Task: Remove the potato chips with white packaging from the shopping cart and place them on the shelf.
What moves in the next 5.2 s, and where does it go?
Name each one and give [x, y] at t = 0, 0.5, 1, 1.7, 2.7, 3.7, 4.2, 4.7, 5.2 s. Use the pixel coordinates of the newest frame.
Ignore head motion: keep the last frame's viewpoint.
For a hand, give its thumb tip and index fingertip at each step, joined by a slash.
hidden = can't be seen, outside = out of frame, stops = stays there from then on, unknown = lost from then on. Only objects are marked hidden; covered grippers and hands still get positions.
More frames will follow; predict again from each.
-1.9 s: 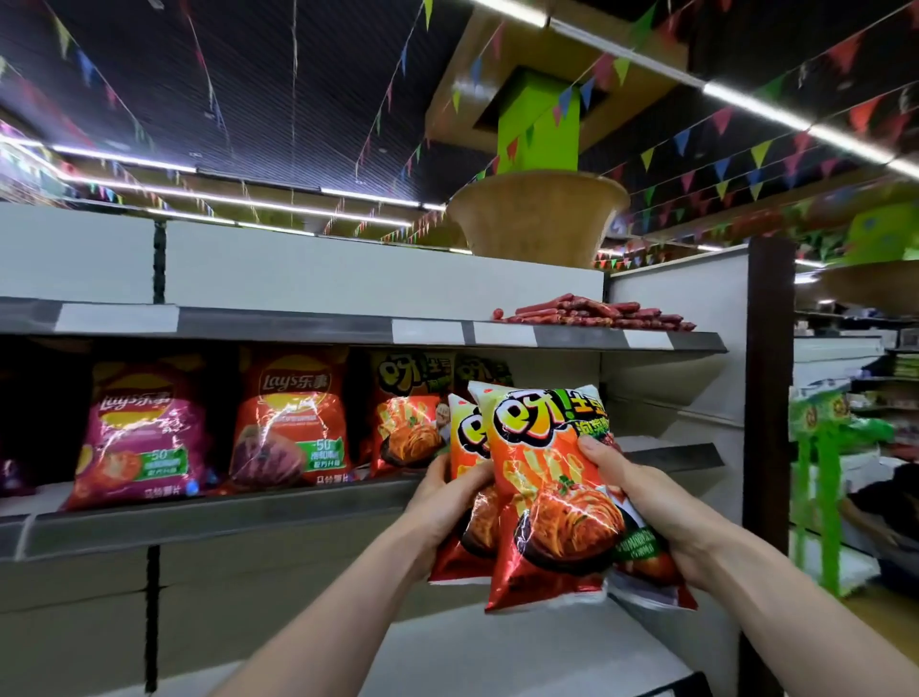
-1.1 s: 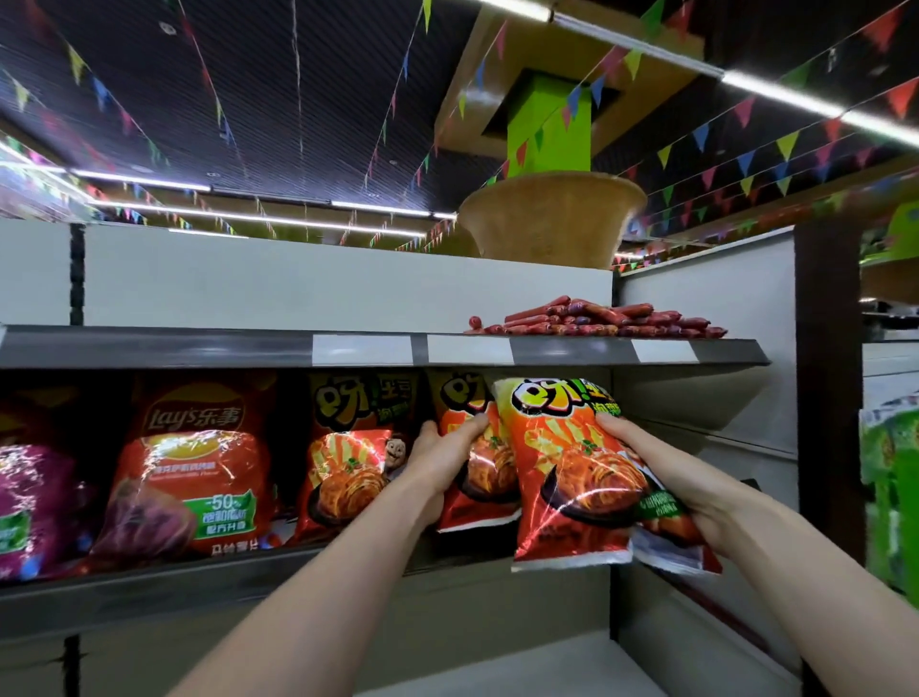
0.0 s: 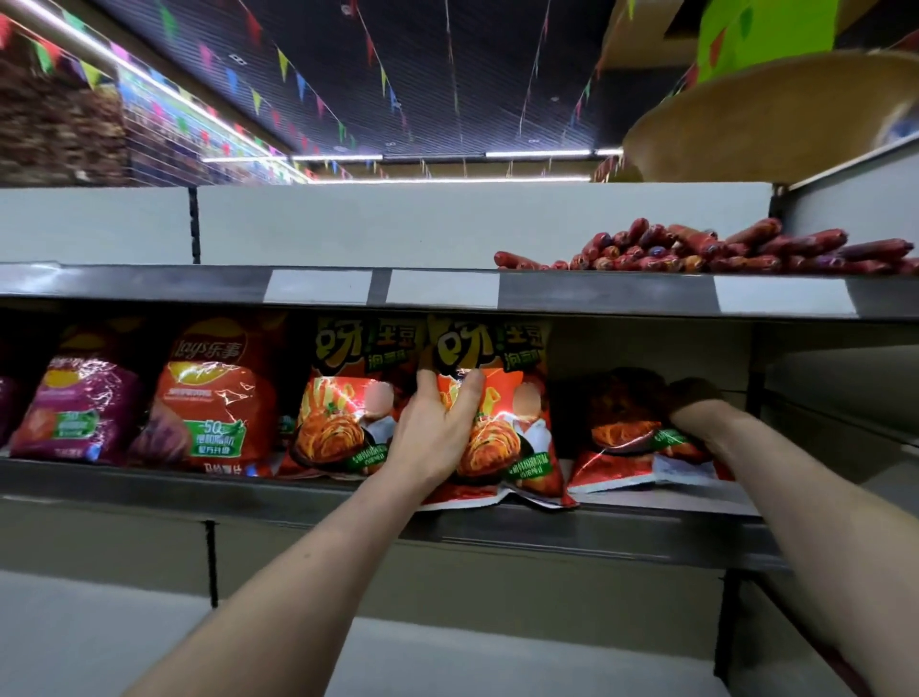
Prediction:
pair of orange kimchi potato chip bags: [636, 434] [630, 445] [630, 445] [630, 445] [630, 445] [634, 393] [621, 393] [619, 388] [624, 382]
left hand: [475, 367]/[431, 360] [469, 365]/[440, 370] [466, 393]/[427, 368] [398, 412]/[354, 381] [478, 416]/[476, 370] [615, 343]/[572, 340] [598, 349]/[568, 364] [591, 349]/[556, 357] [611, 363]/[562, 333]
right hand: [637, 394]/[657, 413] [486, 376]/[535, 386] [472, 407]/[538, 400] [477, 407]/[517, 401] [482, 405]/[510, 423] [634, 338]/[610, 366] [611, 425]/[601, 419] [627, 438]/[609, 401] [613, 414]/[631, 337]

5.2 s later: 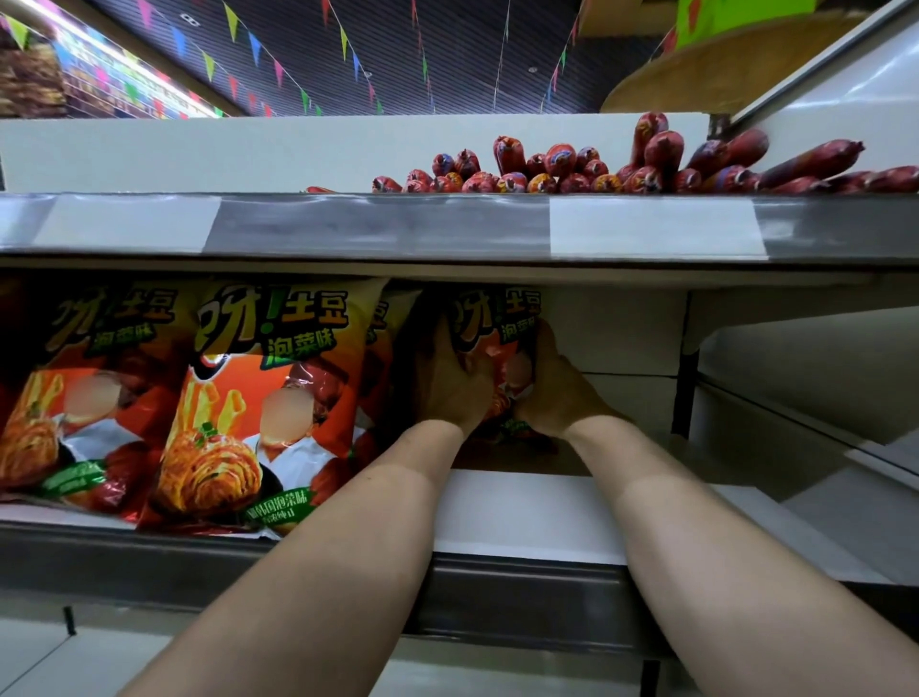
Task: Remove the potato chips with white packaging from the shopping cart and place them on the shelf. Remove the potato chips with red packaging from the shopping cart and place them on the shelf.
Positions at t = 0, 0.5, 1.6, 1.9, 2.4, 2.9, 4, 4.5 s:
pair of orange kimchi potato chip bags: [497, 366] [498, 361] [179, 468] hidden hidden hidden hidden hidden
left hand: [493, 342]/[445, 306] [499, 363]/[466, 308] outside unknown
right hand: [503, 406]/[530, 310] [491, 394]/[508, 318] outside unknown

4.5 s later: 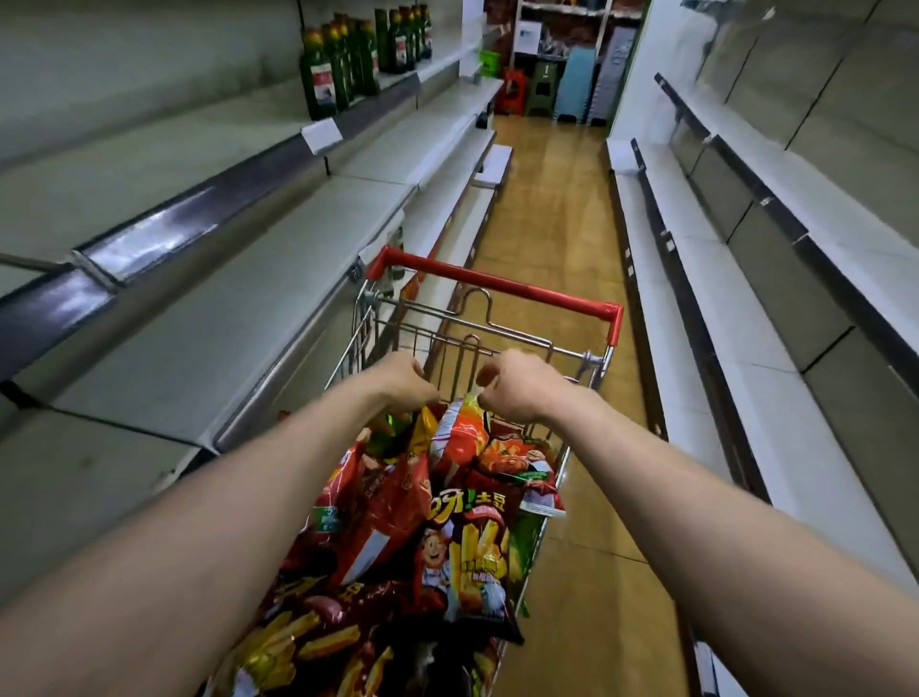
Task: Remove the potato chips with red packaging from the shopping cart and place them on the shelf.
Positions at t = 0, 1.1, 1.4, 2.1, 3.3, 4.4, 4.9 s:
orange kimchi potato chip bag: [459, 434] [408, 385] [417, 377] [455, 387] [479, 339] [646, 112] hidden
orange kimchi potato chip bag: [520, 469] [520, 469] [520, 469] [511, 467] [525, 401] outside hidden
left hand: [438, 393]/[424, 381] [428, 371]/[422, 390] [408, 351]/[430, 371] [460, 373]/[456, 398] [478, 332]/[497, 352] [729, 117]/[616, 99] unknown
right hand: [481, 396]/[478, 380] [404, 389]/[413, 368] [426, 367]/[445, 386] [513, 448]/[529, 449] [516, 343]/[524, 381] outside unknown

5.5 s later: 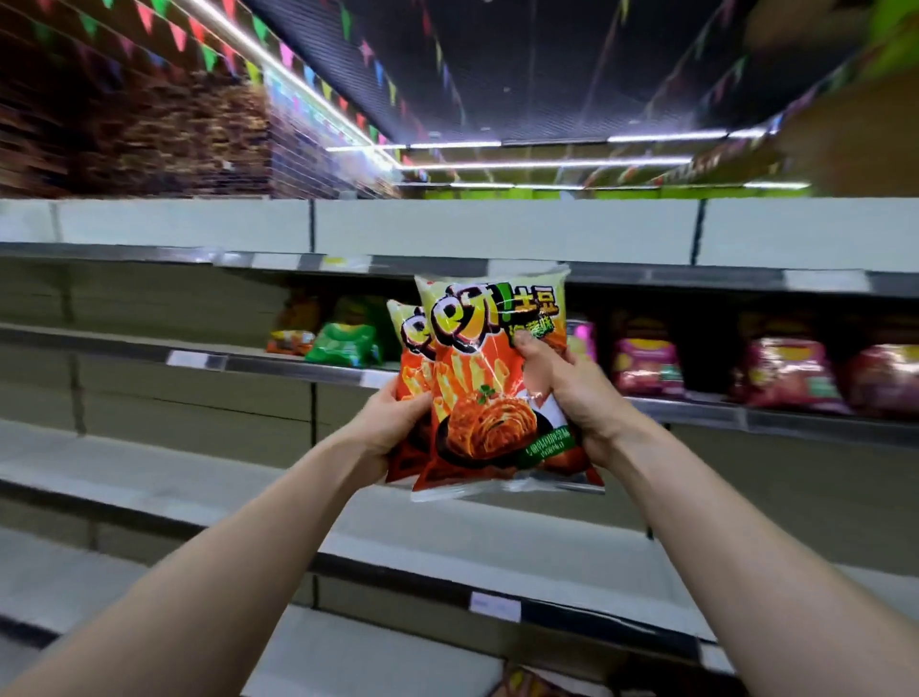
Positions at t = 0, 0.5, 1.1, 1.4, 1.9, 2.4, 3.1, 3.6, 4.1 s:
orange kimchi potato chip bag: [412, 388] [726, 404] outside outside outside outside outside outside outside
orange kimchi potato chip bag: [500, 381] [865, 413] outside outside outside outside outside outside outside
left hand: [445, 395]/[440, 380] [775, 409]/[757, 396] outside outside outside outside outside outside outside
right hand: [511, 337]/[507, 344] [910, 355]/[872, 373] outside outside outside outside outside outside outside

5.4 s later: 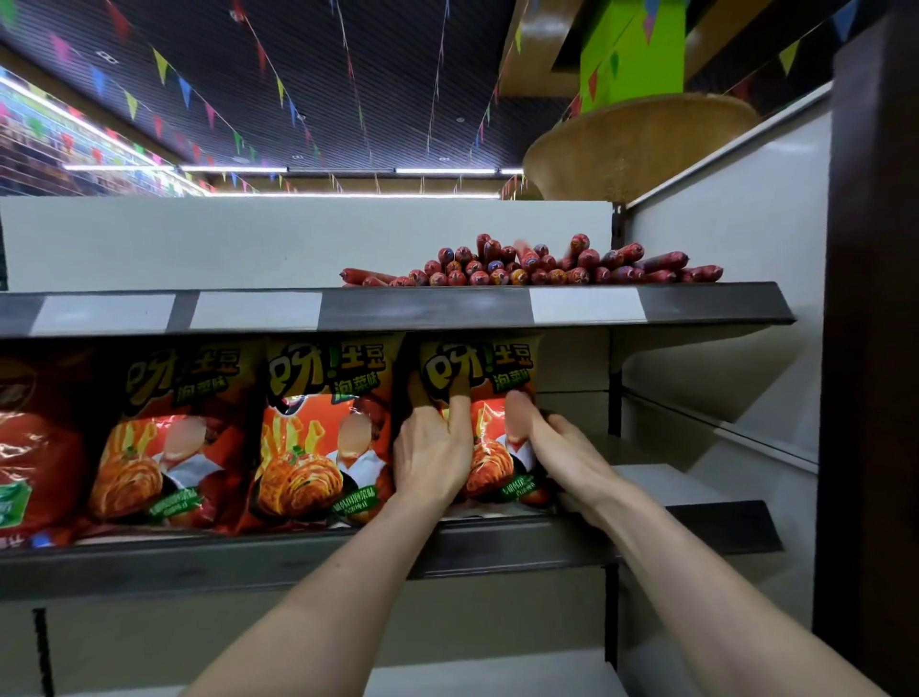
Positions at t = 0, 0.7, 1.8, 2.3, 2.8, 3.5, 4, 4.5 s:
orange kimchi potato chip bag: [485, 424] [492, 423] [481, 426] [483, 425] [472, 438] hidden hidden hidden
left hand: [457, 382]/[456, 429] [488, 382]/[471, 399] [390, 421]/[367, 444] [402, 397]/[375, 389] [209, 437]/[196, 397] unknown
right hand: [503, 384]/[519, 418] [496, 385]/[507, 420] [436, 432]/[456, 414] [427, 424]/[446, 381] [238, 445]/[249, 379] unknown

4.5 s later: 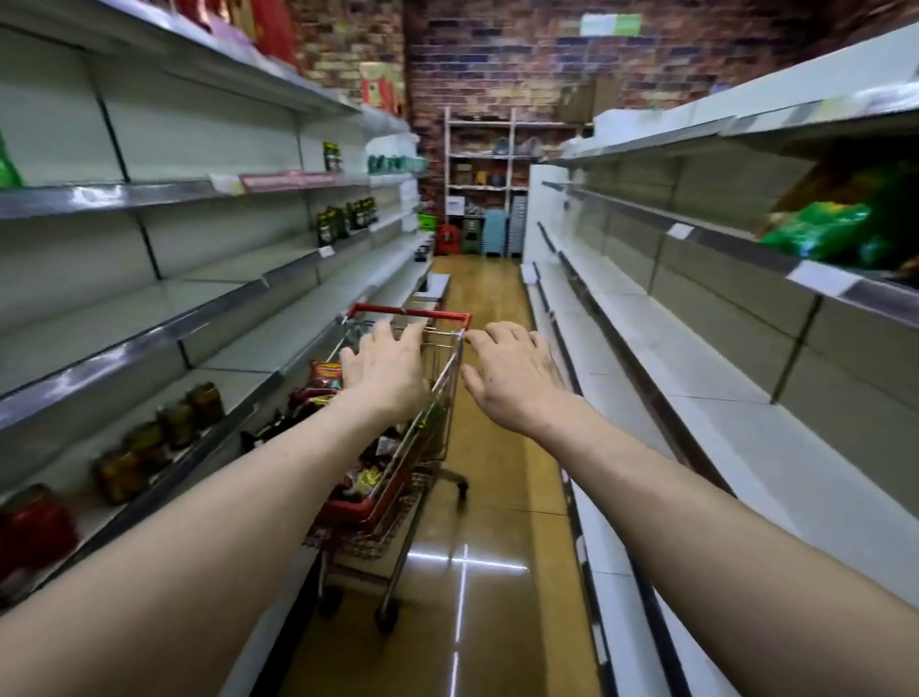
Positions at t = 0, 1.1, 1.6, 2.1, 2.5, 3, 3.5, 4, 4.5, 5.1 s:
red Lay's chip bag: hidden [368, 379] [368, 379] [366, 380] [370, 323] [368, 329] [375, 305] [358, 321] [316, 348] [333, 287]
red Lay's chip bag: [323, 382] [323, 382] [323, 382] [323, 382] [323, 382] [323, 382] [323, 382] [323, 382] [328, 391] [352, 321]
left hand: [428, 376]/[416, 325] [324, 325]/[313, 305] [351, 347]/[339, 342] [363, 373]/[364, 380] [364, 326]/[376, 348] [371, 340]/[371, 344] [378, 298]/[378, 319] [358, 314]/[358, 333] [313, 341]/[314, 352] [323, 282]/[337, 299]
right hand: [462, 361]/[466, 334] [355, 305]/[358, 294] [367, 337]/[369, 331] [373, 372]/[379, 378] [387, 323]/[382, 323] [374, 323]/[389, 345] [375, 303]/[386, 315] [363, 318]/[366, 331] [333, 375]/[337, 382] [340, 305]/[348, 317]

